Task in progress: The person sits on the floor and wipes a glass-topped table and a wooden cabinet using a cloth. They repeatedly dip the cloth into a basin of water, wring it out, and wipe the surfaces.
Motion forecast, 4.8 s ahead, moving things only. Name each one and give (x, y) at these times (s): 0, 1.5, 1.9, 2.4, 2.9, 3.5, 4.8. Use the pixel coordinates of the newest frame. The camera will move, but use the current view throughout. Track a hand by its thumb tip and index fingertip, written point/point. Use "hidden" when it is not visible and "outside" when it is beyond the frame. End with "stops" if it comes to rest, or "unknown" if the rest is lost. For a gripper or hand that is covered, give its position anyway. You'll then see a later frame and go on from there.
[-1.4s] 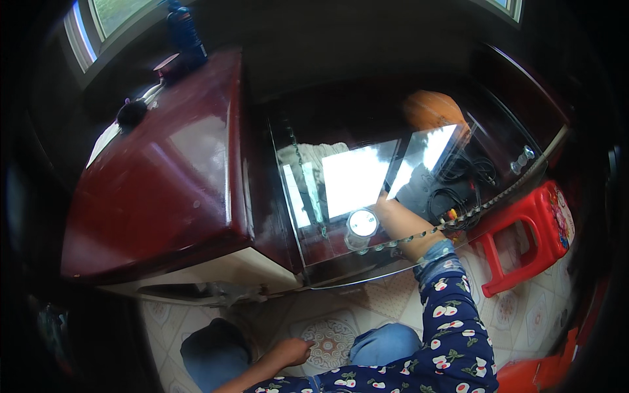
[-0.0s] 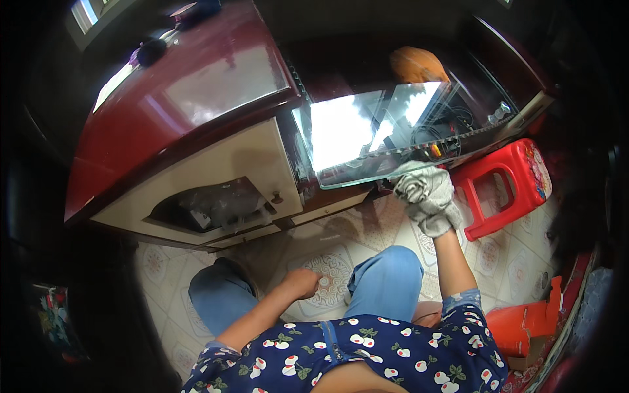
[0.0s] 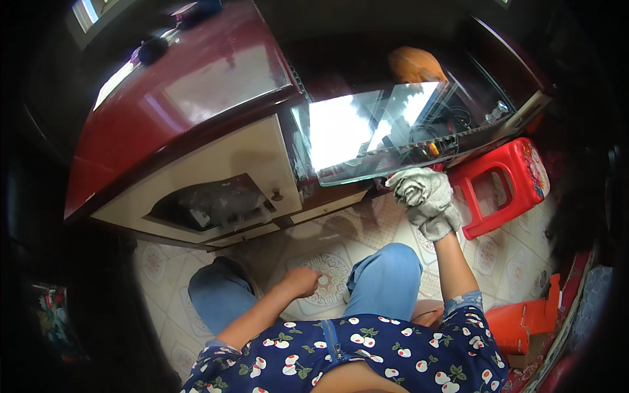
grey cleaning cloth: (426, 199) (301, 135) (341, 211) (374, 230) (328, 195) (295, 103) (304, 111)
left hand: (315, 284)/(320, 278) (306, 285)/(310, 279) (305, 281)/(310, 275) (303, 275)/(308, 266) (286, 263)/(291, 254) (284, 277)/(288, 268) (295, 278)/(301, 271)
right hand: (425, 172)/(413, 167) (288, 133)/(290, 124) (331, 198)/(335, 187) (355, 226)/(356, 215) (310, 178)/(317, 166) (280, 115)/(287, 107) (314, 91)/(293, 95)

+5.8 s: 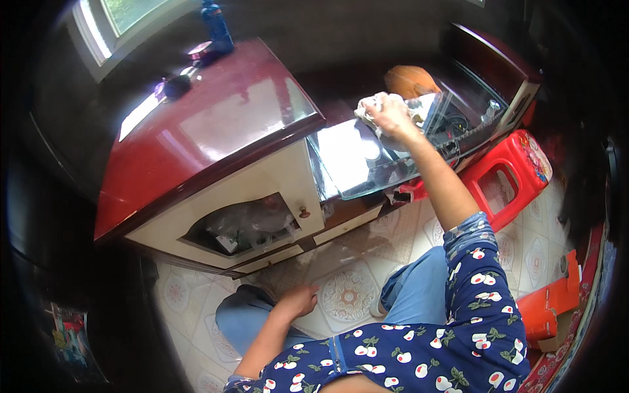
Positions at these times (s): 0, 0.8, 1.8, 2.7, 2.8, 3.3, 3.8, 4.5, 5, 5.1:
grey cleaning cloth: (375, 113) (350, 280) (390, 308) (386, 262) (382, 262) (433, 310) (476, 319) (503, 339) (493, 331) (487, 327)
left hand: (314, 298)/(319, 290) (323, 286)/(324, 278) (363, 291)/(367, 269) (372, 219)/(394, 169) (364, 208)/(394, 164) (405, 300)/(421, 273) (489, 295)/(494, 278) (514, 310)/(525, 283) (501, 317)/(494, 307) (497, 316)/(489, 308)
right hand: (364, 107)/(383, 95) (368, 278)/(361, 264) (424, 259)/(398, 259) (414, 272)/(379, 289) (417, 274)/(383, 282) (459, 288)/(429, 278) (494, 335)/(452, 320) (514, 345)/(501, 337) (487, 338)/(504, 321) (475, 335)/(497, 319)

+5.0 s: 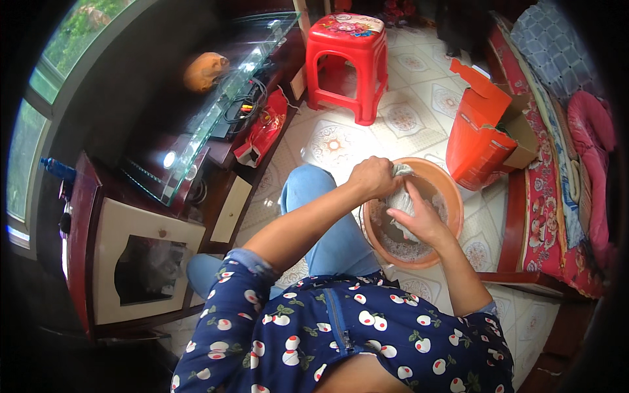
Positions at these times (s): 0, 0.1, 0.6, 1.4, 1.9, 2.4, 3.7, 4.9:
grey cleaning cloth: (401, 198) (398, 198) (425, 212) (427, 238) (410, 183) (455, 181) (409, 209) (430, 223)
left hand: (398, 179)/(385, 176) (400, 181)/(385, 180) (382, 191)/(415, 165) (410, 215)/(435, 214) (379, 163)/(398, 155) (428, 168)/(449, 157) (397, 215)/(396, 203) (413, 196)/(426, 184)
right hand: (391, 212)/(407, 181) (388, 215)/(405, 183) (432, 203)/(410, 203) (440, 227)/(416, 245) (440, 231)/(437, 227) (458, 178)/(433, 173) (409, 221)/(406, 192) (437, 232)/(410, 224)

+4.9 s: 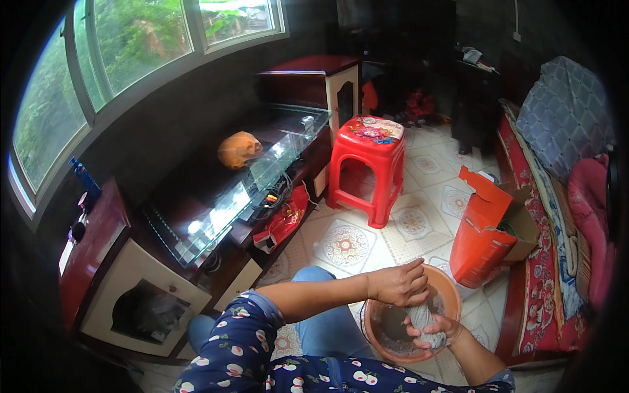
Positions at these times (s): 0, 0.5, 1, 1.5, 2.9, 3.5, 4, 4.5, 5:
grey cleaning cloth: (425, 322) (432, 300) (429, 300) (437, 299) (191, 218) (199, 229) (189, 245) (200, 228) (203, 219)
left hand: (412, 300)/(424, 290) (414, 301)/(424, 287) (424, 314)/(423, 313) (436, 316)/(430, 317) (193, 223)/(200, 222) (196, 226)/(202, 232) (184, 247)/(184, 247) (197, 226)/(203, 228) (195, 218)/(207, 221)
right hand: (430, 330)/(407, 324) (436, 313)/(441, 291) (436, 294)/(439, 290) (441, 287)/(447, 287) (348, 153)/(346, 150) (335, 99)/(338, 93) (333, 86)/(337, 86) (354, 192)/(357, 196) (295, 217)/(284, 203)

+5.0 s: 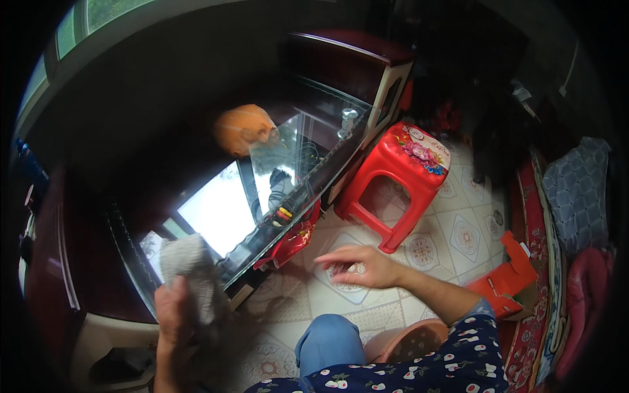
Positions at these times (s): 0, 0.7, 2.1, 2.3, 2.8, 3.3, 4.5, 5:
grey cleaning cloth: (193, 275) (363, 103) (307, 142) (351, 122) (215, 124) (310, 184) (271, 130) (300, 116)
left hand: (179, 279)/(198, 274) (196, 283)/(185, 265) (194, 283)/(185, 262) (193, 284)/(183, 262) (193, 294)/(180, 271) (196, 283)/(185, 263) (194, 298)/(187, 266) (195, 299)/(183, 267)
right hand: (337, 283)/(322, 257) (370, 97)/(364, 89) (307, 161)/(313, 140) (333, 129)/(346, 116) (194, 150)/(201, 130) (354, 169)/(341, 151) (278, 115)/(262, 110) (318, 108)/(306, 100)

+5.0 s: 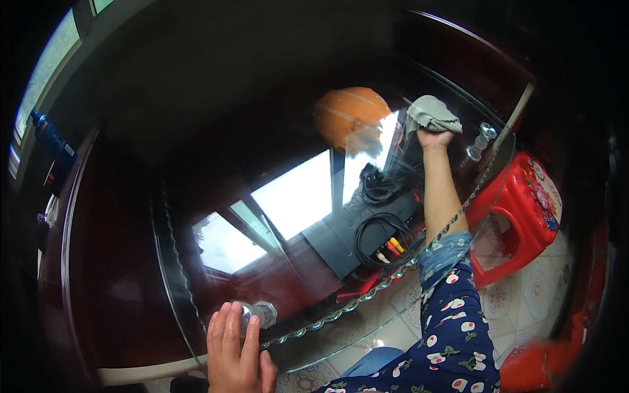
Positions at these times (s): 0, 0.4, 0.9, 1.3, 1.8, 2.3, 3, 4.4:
grey cleaning cloth: (430, 116) (384, 102) (364, 114) (444, 106) (463, 152) (459, 119) (436, 99) (505, 149)
right hand: (454, 112)/(441, 97) (397, 96)/(380, 90) (380, 99)/(357, 95) (464, 108)/(452, 93) (490, 146)/(482, 132) (479, 121)/(469, 104) (458, 100)/(445, 85) (512, 126)/(498, 123)

